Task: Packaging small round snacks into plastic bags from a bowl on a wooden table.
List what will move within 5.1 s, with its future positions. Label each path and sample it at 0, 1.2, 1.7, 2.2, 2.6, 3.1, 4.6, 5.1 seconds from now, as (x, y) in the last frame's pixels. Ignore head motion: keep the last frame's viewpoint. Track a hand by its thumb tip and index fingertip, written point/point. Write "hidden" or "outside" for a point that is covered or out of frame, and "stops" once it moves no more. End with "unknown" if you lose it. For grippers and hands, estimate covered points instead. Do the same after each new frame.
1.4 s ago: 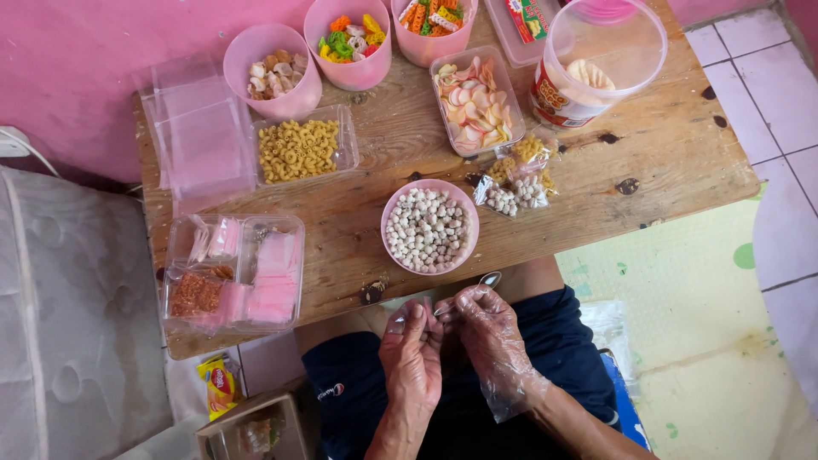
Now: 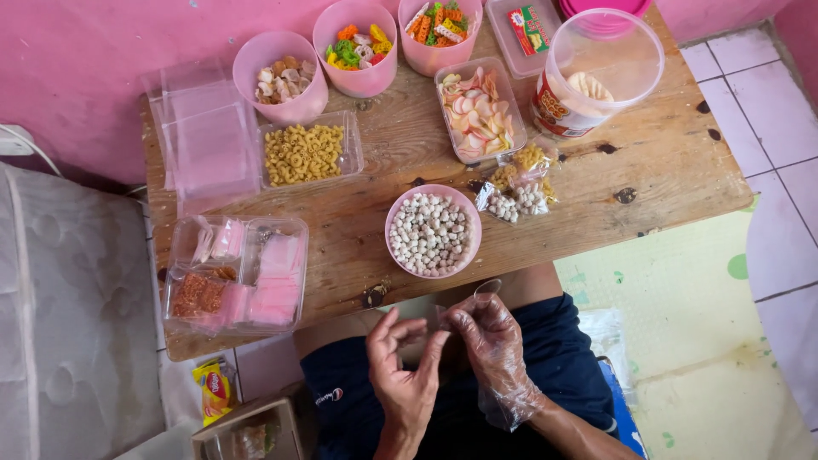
small clear plastic bag: (441, 316) (433, 316) (447, 312) (438, 328) (416, 335) (422, 349) (411, 328) (415, 331)
small clear plastic spoon: (484, 293) hidden (535, 318) (499, 308) (489, 318) (480, 315) (441, 344) (444, 343)
left hand: (443, 337)/(394, 308) (437, 334)/(423, 330) (429, 332)/(419, 331) (430, 336)/(432, 337) (420, 332)/(422, 345) (452, 374)/(401, 305) (427, 337)/(405, 300) (434, 336)/(411, 307)
right hand: (452, 311)/(456, 318) (444, 337)/(449, 340) (472, 318)/(482, 323) (454, 321)/(466, 330) (444, 330)/(453, 340) (445, 329)/(459, 336) (455, 353)/(449, 344) (448, 351)/(451, 352)

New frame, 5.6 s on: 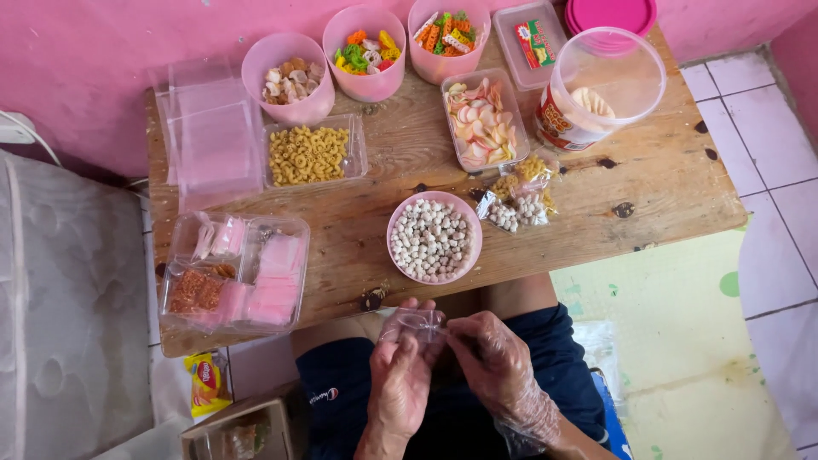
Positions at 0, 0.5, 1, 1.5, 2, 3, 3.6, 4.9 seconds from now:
small clear plastic bag: (413, 327) (391, 344) (395, 338) (402, 325) (382, 304) (365, 290) (376, 289) (376, 289)
small clear plastic spoon: (442, 331) (429, 347) (429, 335) (428, 327) (448, 301) (464, 244) (455, 247) (447, 260)
left hand: (410, 340)/(411, 302) (408, 335)/(407, 314) (411, 337)/(389, 310) (403, 328)/(395, 303) (392, 303)/(380, 280) (367, 288)/(367, 280) (378, 283)/(378, 282) (378, 284)/(377, 281)
right hand: (450, 336)/(451, 329) (441, 349)/(438, 348) (437, 338)/(439, 341) (431, 329)/(430, 330) (454, 305)/(458, 290) (479, 241)/(477, 244) (472, 243)/(471, 246) (455, 260)/(457, 261)

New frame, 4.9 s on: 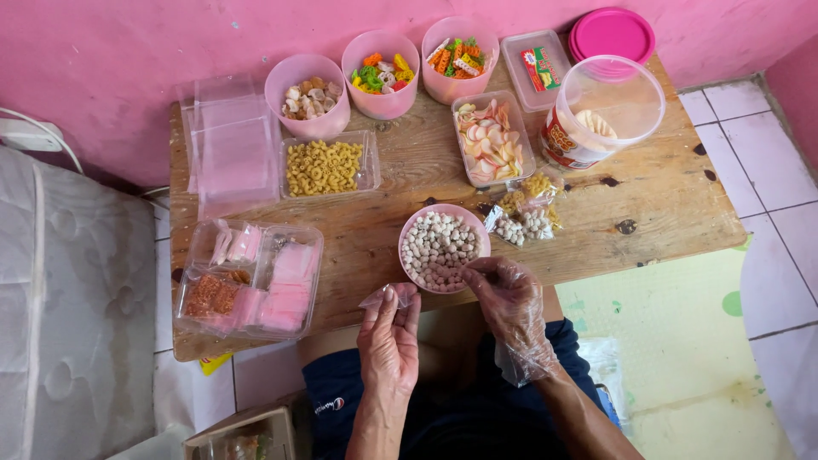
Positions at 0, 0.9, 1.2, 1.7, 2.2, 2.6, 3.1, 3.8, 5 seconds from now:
small clear plastic bag: (387, 298) (386, 298) (394, 301) (412, 305) (406, 302) (402, 299) (398, 293) (400, 293) (406, 299)
small clear plastic spoon: (458, 270) (457, 272) (444, 289) (436, 297) (443, 290) (457, 250) (453, 255) (448, 266) (481, 251)
left hand: (390, 292)/(389, 290) (384, 293)/(386, 290) (392, 294)/(396, 288) (402, 302)/(401, 295) (395, 298)/(399, 290) (388, 296)/(394, 289) (384, 291)/(391, 284) (386, 287)/(398, 280) (394, 291)/(405, 285)
right hand: (465, 270)/(467, 271) (465, 271)/(471, 275) (459, 283)/(466, 280) (445, 297)/(442, 295) (457, 292)/(461, 286) (469, 255)/(474, 250) (460, 253)/(462, 250) (464, 259)/(469, 256) (499, 249)/(496, 247)

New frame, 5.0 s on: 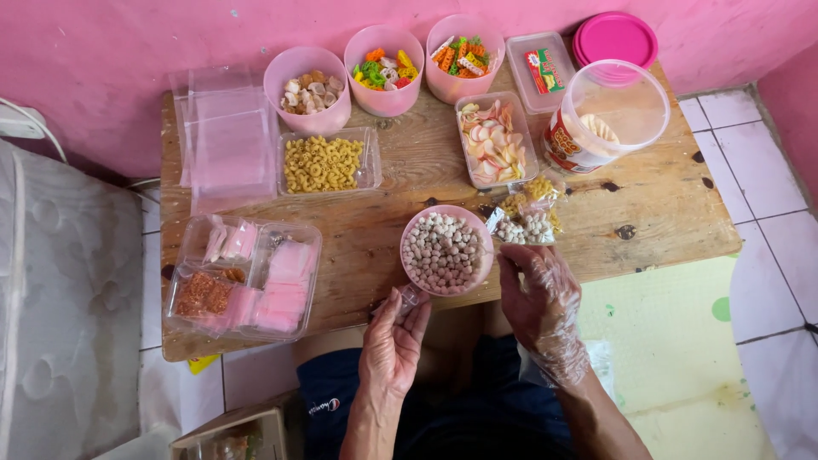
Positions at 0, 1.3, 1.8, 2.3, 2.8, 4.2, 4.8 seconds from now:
small clear plastic bag: (406, 300) (416, 303) (418, 304) (420, 306) stops
small clear plastic spoon: (487, 254) (470, 269) (467, 269) (458, 279) (466, 271) (461, 275) (484, 260)
left hand: (394, 293)/(406, 286) (402, 296)/(411, 291) (404, 297)/(413, 291) (408, 297)/(414, 288) stops
right hand: (505, 253)/(503, 251) (486, 266)/(486, 269) (483, 262)/(484, 263) (470, 276)/(471, 280) (481, 269)/(479, 272) (475, 273)/(477, 269) (498, 257)/(502, 254)

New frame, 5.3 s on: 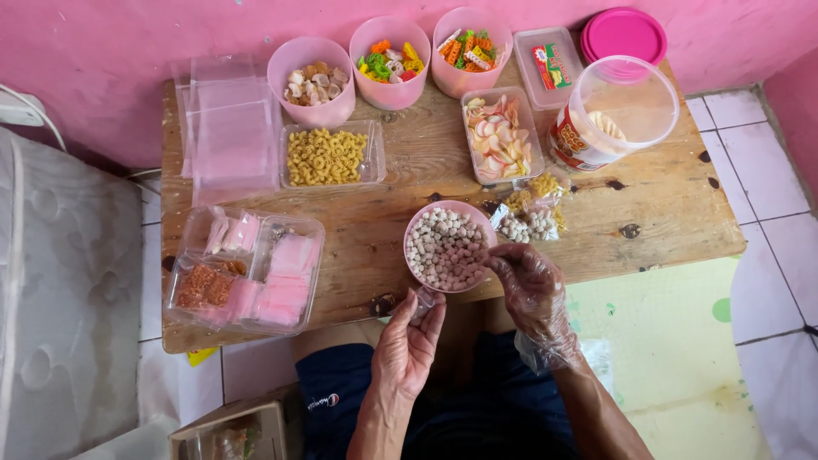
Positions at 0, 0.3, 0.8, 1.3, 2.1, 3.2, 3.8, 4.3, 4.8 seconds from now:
small clear plastic bag: (426, 303) (425, 303) (428, 304) (428, 305) (456, 332) (446, 335) (424, 321) (421, 312) (420, 310)
left hand: (412, 295)/(420, 291) (412, 296)/(421, 291) (414, 295)/(424, 290) (413, 295)/(426, 288) (421, 309)/(469, 310) (423, 315)/(451, 318) (412, 312)/(421, 307) (410, 305)/(413, 299) (409, 303)/(413, 297)
right hand: (492, 259)/(492, 255) (498, 261)/(499, 258) (490, 260)/(492, 263) (491, 257)/(491, 261) (482, 318)/(479, 324) (482, 326)/(477, 328) (503, 272)/(503, 270) (483, 258)/(489, 260) (475, 258)/(483, 262)

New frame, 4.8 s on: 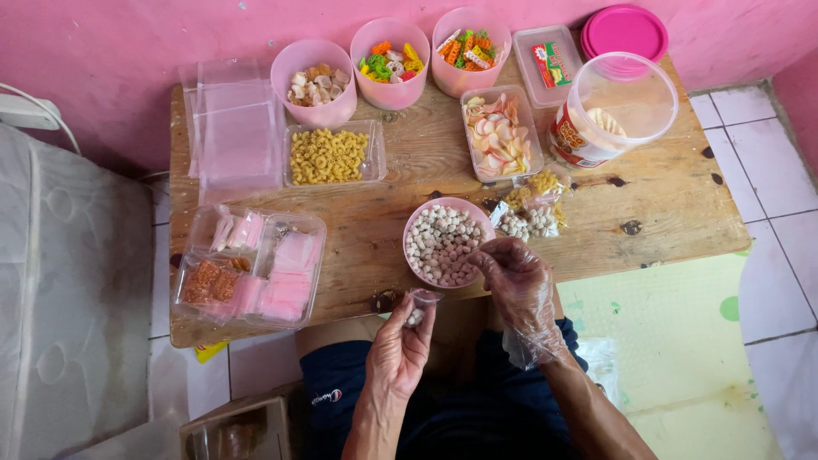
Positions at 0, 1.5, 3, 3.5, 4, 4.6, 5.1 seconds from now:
small clear plastic bag: (419, 307) (424, 321) (436, 320) (446, 325) (445, 331) (448, 325) (441, 322)
small clear plastic spoon: (461, 261) (453, 286) (470, 315) (468, 323) (465, 330) (468, 326) (470, 324)
left hand: (408, 300)/(413, 294) (412, 297)/(435, 301) (429, 319)/(446, 309) (424, 319)/(449, 304) (420, 317)/(451, 305) (422, 317)/(435, 305) (419, 314)/(424, 305)
right hand: (472, 255)/(480, 258) (463, 292)/(471, 278) (488, 317)/(497, 312) (483, 320)/(490, 316) (481, 325)/(484, 320) (482, 322)/(489, 318) (489, 320)/(495, 316)

